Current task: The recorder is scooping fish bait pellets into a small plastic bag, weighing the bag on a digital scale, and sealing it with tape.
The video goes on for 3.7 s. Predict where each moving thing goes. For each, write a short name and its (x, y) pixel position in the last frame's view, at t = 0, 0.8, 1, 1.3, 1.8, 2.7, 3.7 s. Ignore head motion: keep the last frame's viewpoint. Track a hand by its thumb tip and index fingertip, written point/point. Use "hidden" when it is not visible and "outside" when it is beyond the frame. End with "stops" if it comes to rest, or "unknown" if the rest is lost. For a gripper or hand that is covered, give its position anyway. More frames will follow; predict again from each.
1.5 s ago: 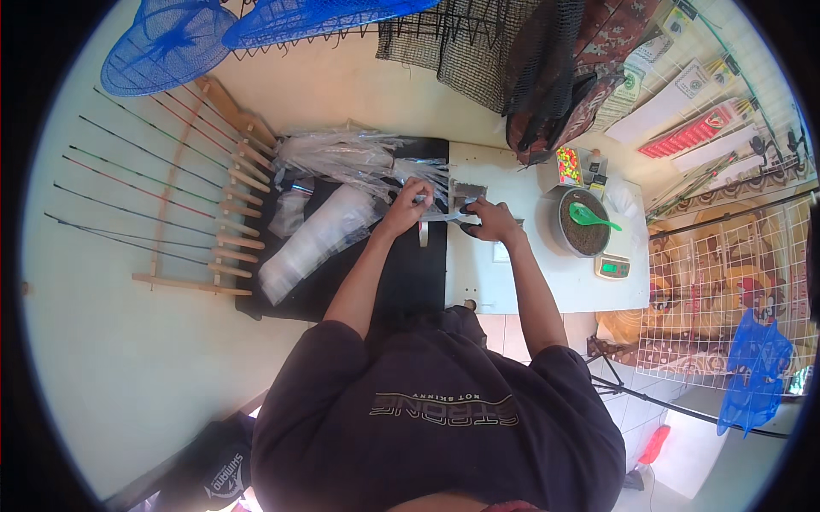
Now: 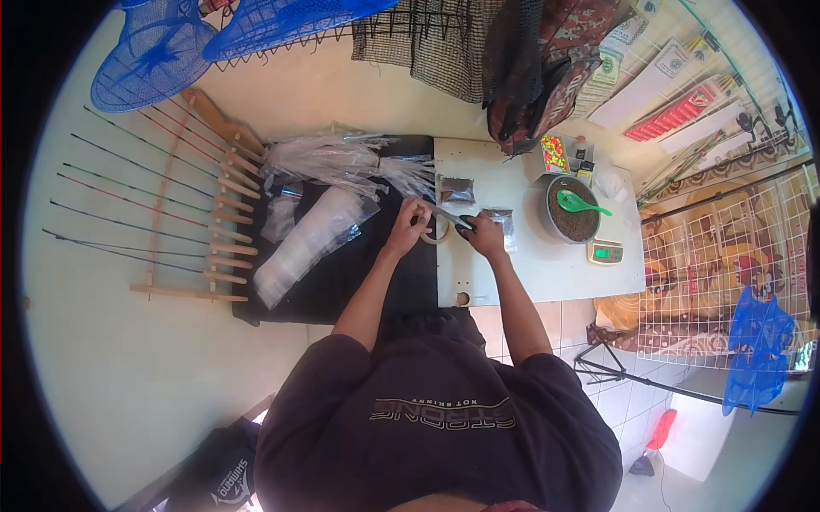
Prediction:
black-handled scissors: (455, 220) (430, 227) (422, 225) (417, 226) (416, 225) stops
roll of clear tape: (433, 228) (421, 226) (417, 228) (412, 232) (417, 233) (410, 231) (410, 231)
cut strip of clear tape: hidden hidden hidden hidden (466, 226) (504, 252) (489, 246)
left hand: (428, 217)/(427, 214) (411, 227)/(411, 223) (406, 226)/(410, 219) (402, 225)/(406, 217) (418, 228)/(433, 220) (470, 256)/(496, 233) (475, 258)/(484, 221)
right hand: (462, 234)/(466, 222) (433, 237)/(437, 225) (429, 236)/(430, 227) (424, 234)/(425, 225) (465, 227)/(461, 216) (508, 266)/(506, 239) (500, 258)/(495, 243)

